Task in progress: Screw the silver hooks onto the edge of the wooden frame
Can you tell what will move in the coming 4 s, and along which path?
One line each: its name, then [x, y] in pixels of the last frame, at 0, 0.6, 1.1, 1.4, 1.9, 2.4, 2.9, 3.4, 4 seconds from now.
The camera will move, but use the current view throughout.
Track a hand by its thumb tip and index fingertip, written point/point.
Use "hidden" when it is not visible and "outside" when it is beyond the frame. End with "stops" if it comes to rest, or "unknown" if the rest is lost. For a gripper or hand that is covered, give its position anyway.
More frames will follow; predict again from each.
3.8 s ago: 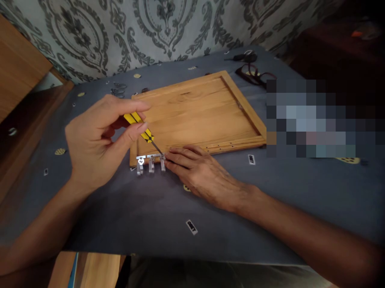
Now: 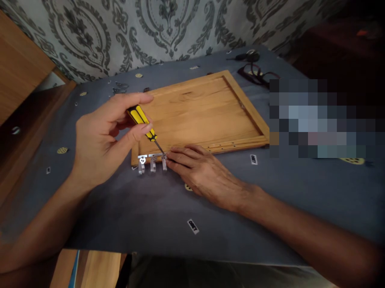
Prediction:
left hand: [152, 127]/[151, 97] [153, 126]/[153, 96] [153, 127]/[156, 95] [154, 129]/[156, 97] [155, 130]/[157, 96] [153, 130]/[155, 99] [154, 128]/[157, 99] stops

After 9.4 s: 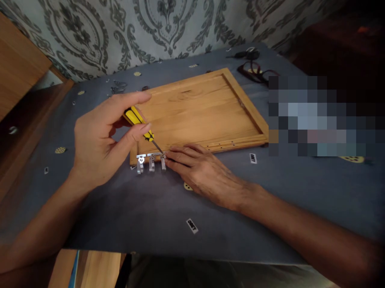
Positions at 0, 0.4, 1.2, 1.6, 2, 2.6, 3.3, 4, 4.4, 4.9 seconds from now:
left hand: [150, 125]/[150, 94] [149, 126]/[153, 96] [151, 127]/[151, 97] [150, 126]/[151, 98] [148, 127]/[152, 98] [151, 128]/[153, 102] [152, 126]/[150, 101] [154, 127]/[150, 101] [154, 129]/[151, 100] [155, 129]/[153, 99]

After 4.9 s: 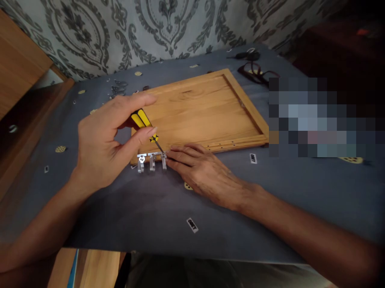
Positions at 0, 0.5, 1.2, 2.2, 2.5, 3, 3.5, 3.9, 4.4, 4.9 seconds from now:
left hand: [156, 129]/[156, 98] [153, 129]/[156, 98] [152, 129]/[160, 97] [151, 127]/[159, 96] [153, 129]/[157, 98] [157, 132]/[155, 101] [154, 131]/[158, 99] [151, 128]/[151, 96] [151, 125]/[147, 92] [151, 126]/[152, 94]

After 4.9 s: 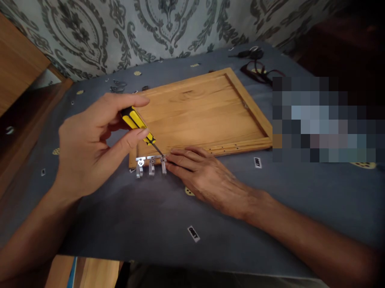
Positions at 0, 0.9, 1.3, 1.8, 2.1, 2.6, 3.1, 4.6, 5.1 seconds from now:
left hand: [149, 131]/[149, 97] [148, 132]/[148, 102] [150, 137]/[148, 103] [151, 133]/[155, 100] [151, 131]/[149, 107] [150, 130]/[138, 107] [143, 126]/[144, 107] [144, 132]/[137, 113] unknown

